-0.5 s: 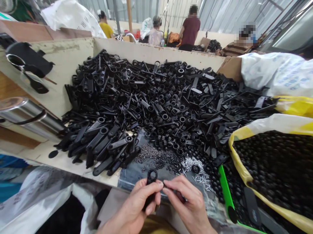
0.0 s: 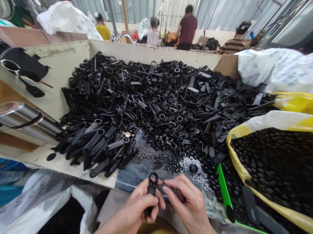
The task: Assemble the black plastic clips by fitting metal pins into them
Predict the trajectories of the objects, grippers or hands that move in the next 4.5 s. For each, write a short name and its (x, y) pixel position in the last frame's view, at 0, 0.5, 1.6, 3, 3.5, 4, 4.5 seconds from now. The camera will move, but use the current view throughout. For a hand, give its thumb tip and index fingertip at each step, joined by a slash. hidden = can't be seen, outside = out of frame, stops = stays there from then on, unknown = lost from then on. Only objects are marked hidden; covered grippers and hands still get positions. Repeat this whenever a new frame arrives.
black plastic clip body with ring end: (152, 189) (154, 185) (151, 182) (147, 179) (149, 180) (151, 181) (146, 180)
thin metal pin: (163, 187) hidden (154, 185) hidden hidden hidden hidden
left hand: (161, 200)/(161, 186) (156, 195)/(153, 178) (151, 186)/(148, 174) (155, 183)/(150, 175) unknown
right hand: (166, 186)/(162, 186) (160, 185)/(158, 192) (165, 192)/(155, 185) (157, 192)/(151, 182) (199, 141)/(199, 140) (189, 141)/(187, 140) (193, 138)/(191, 141)

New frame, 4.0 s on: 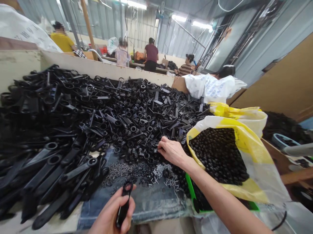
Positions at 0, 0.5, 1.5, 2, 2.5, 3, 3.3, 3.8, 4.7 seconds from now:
black plastic clip body with ring end: (124, 203) (119, 204) (117, 188) (128, 187) (130, 186) (133, 192) (142, 205) (146, 207) (36, 189)
flat black plastic clip lever: hidden hidden (127, 210) (137, 192) (133, 190) (133, 195) (140, 210) (142, 212) (27, 195)
thin metal pin: hidden hidden (137, 232) (162, 219) (158, 206) (154, 195) (153, 190) hidden hidden
left hand: (131, 194)/(133, 188) (124, 197)/(128, 187) (127, 181)/(120, 177) (128, 181)/(132, 174) (130, 183)/(133, 175) (138, 191)/(141, 187) (141, 216)/(144, 196) (142, 218)/(148, 224) (46, 175)/(49, 176)
right hand: (160, 149)/(159, 149) (162, 146)/(161, 149) (139, 216)/(126, 208) (147, 206)/(142, 197) (138, 208)/(134, 199) (142, 198)/(139, 190) (136, 209)/(137, 207) (144, 207)/(144, 209) (117, 164)/(116, 162)

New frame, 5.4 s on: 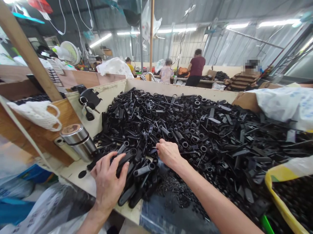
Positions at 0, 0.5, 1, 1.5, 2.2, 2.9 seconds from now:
black plastic clip body with ring end: hidden (158, 150) outside outside (178, 226) (181, 228)
thin metal pin: (155, 148) (164, 148) outside (217, 221) (209, 189) hidden
left hand: (125, 160)/(124, 155) (123, 165)/(124, 159) outside outside/(177, 232) (192, 230)/(183, 215) (198, 231)/(190, 228)
right hand: (157, 152)/(159, 150) (165, 149)/(167, 152) outside (201, 223)/(196, 225) (210, 190)/(207, 190) (200, 225)/outside

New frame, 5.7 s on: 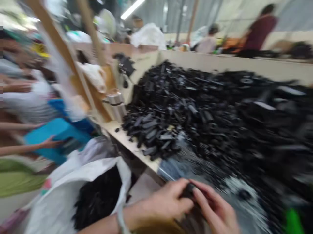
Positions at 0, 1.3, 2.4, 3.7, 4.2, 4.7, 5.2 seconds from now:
black plastic clip body with ring end: (188, 191) (189, 194) (181, 188) (191, 179) (192, 174) (189, 174) (177, 164)
small black plastic ring insert: (190, 189) (196, 190) (186, 184) hidden hidden (191, 172) (180, 160)
thin metal pin: hidden (219, 197) (224, 202) hidden hidden hidden hidden
left hand: (196, 204)/(201, 195) (198, 208)/(195, 195) (188, 198)/(190, 189) (197, 188)/(193, 189) (196, 183)/(187, 185) (191, 177)/(189, 183) (190, 166)/(183, 172)
right hand: (196, 192)/(190, 184) (203, 192)/(195, 182) (203, 195)/(196, 186) unknown

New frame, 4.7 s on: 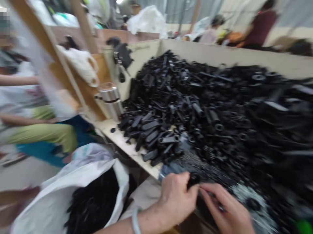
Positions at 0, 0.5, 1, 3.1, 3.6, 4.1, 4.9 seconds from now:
black plastic clip body with ring end: (193, 181) (180, 171) (177, 170) (188, 182) (196, 192) (206, 204) (200, 192)
small black plastic ring insert: (194, 178) (183, 167) (179, 166) (191, 178) (200, 185) (211, 193) (205, 187)
left hand: (195, 185)/(192, 191) (196, 175)/(186, 180) (194, 174)/(182, 180) (198, 188)/(190, 185) unknown
right hand: (204, 194)/(199, 191) (208, 182)/(200, 182) (209, 172)/(203, 174) unknown

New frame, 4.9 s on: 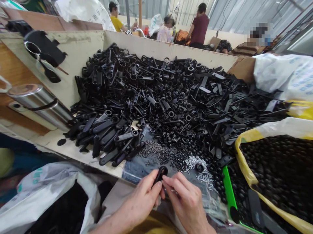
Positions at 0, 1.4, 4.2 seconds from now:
left hand: (161, 182)/(164, 177) (158, 179)/(159, 186) unknown
right hand: (168, 181)/(162, 183) (171, 188)/(161, 182) (242, 147)/(226, 143)

